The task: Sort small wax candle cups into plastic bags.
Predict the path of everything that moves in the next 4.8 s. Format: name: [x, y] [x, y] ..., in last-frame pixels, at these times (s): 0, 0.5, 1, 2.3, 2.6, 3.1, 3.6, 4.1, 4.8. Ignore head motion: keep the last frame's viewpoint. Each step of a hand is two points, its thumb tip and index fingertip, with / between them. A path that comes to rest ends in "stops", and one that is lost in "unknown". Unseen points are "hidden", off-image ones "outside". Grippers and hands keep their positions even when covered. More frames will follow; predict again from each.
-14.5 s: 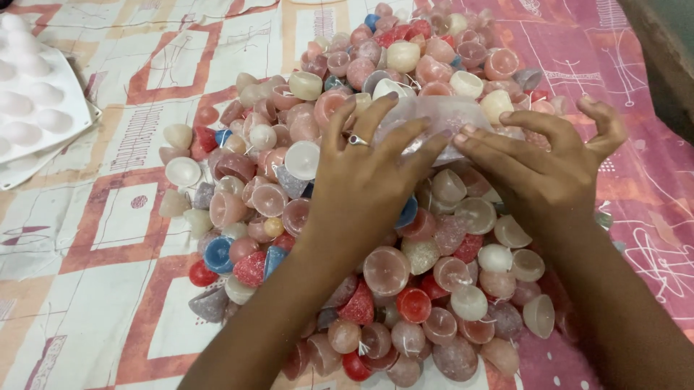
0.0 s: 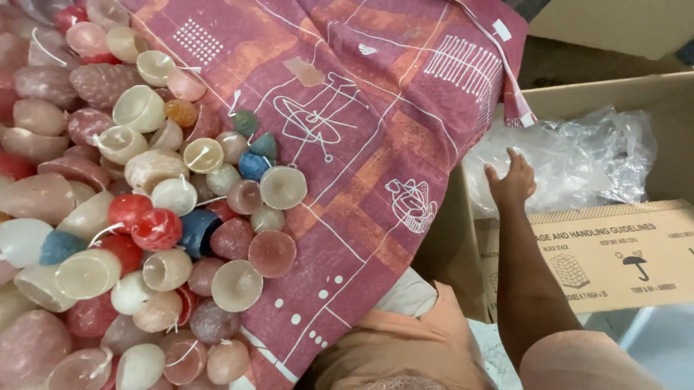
clear plastic zip bag: hidden [528, 158] [547, 184] outside outside hidden hidden hidden hidden
right hand: [490, 167]/[514, 150] [529, 155]/[533, 151] [595, 128]/[578, 127] outside outside outside outside outside outside

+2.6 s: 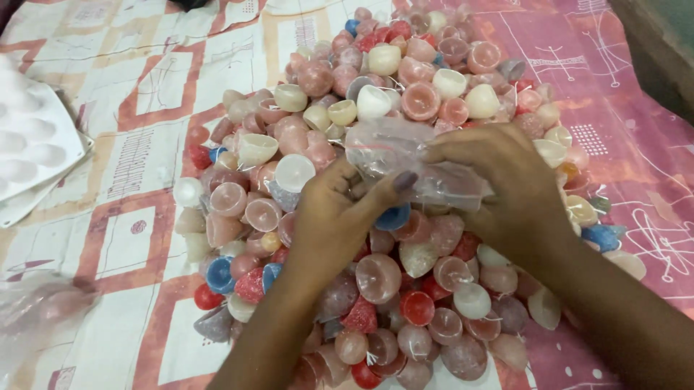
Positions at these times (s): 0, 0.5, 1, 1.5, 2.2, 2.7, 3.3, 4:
clear plastic zip bag: [414, 165] [425, 165] [421, 155] [418, 145] [402, 128] [395, 131] [374, 113] [365, 91]
left hand: [396, 181]/[399, 166] [365, 167]/[365, 162] [378, 193]/[389, 150] [436, 237]/[457, 202] [353, 156]/[384, 95] [366, 151]/[403, 85] [335, 154]/[365, 77] [324, 128]/[341, 67]
right hand: [427, 188]/[433, 153] [438, 183]/[453, 163] [427, 234]/[424, 213] [421, 232]/[415, 190] [444, 204]/[423, 165] [422, 160]/[429, 117] [453, 187]/[447, 142] [394, 98]/[393, 72]

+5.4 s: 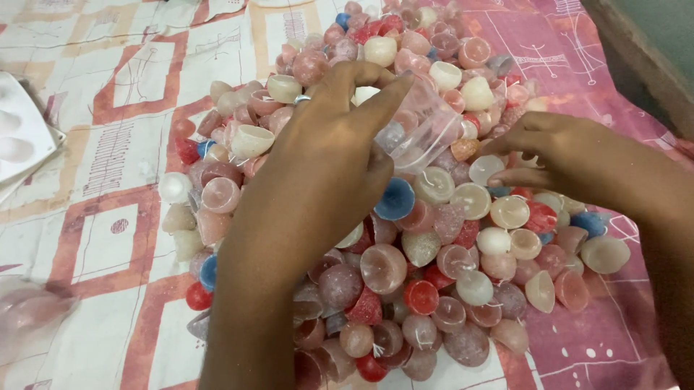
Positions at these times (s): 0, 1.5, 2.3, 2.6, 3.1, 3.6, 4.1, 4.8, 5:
clear plastic zip bag: [418, 128] [423, 116] [488, 89] [481, 109] [476, 125] [474, 144] [484, 153] [485, 109] [200, 78]
white wax candle cup: [487, 170] [394, 129] [438, 118] [437, 131] [440, 143] [441, 151] [442, 158] hidden hidden
lavender-grey wax candle cup: [390, 135] hidden [470, 140] [459, 141] [456, 154] [455, 163] [458, 168] [458, 132] [210, 112]
pale pink wax candle cup: hidden hidden [513, 139] [493, 137] [487, 151] [487, 158] [491, 144] [497, 120] [248, 64]
left hand: [370, 149]/[411, 81] [380, 144]/[407, 99] [457, 80]/[425, 38] [456, 97]/[450, 44] [460, 106]/[434, 51] [474, 141]/[462, 105] [451, 117]/[449, 104] [440, 113]/[421, 98] [140, 88]/[124, 101]
right hand: [496, 189]/[481, 152] [464, 137]/[473, 102] [551, 41]/outside [506, 94]/[512, 76] [515, 99]/[532, 74] [503, 144]/[512, 117] [494, 174]/[493, 134] [539, 123]/[562, 81] [546, 112]/[563, 83]

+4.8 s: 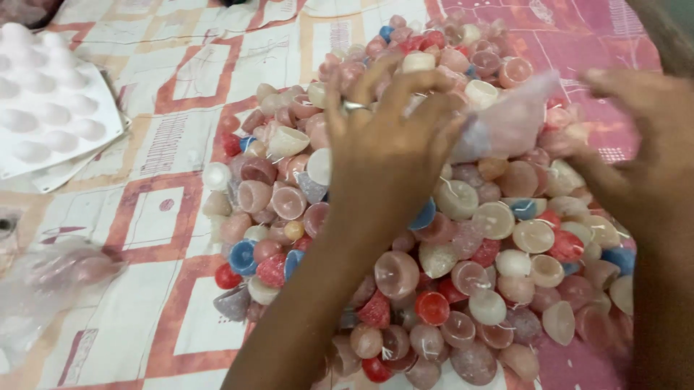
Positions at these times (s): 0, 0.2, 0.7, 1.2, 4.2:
clear plastic zip bag: [501, 121] [244, 77] [91, 224] [75, 211] hidden
lavender-grey wax candle cup: [473, 141] [249, 107] [105, 226] hidden hidden
pale pink wax candle cup: [512, 132] [285, 67] hidden hidden hidden
left hand: [456, 122]/[440, 107] [196, 82]/[181, 93] [83, 233]/[56, 222] [113, 209]/[102, 204] [634, 357]/[639, 284]
right hand: [562, 140]/[588, 100] [571, 129]/[593, 101] [560, 136]/[564, 133] [568, 141]/[574, 134] outside

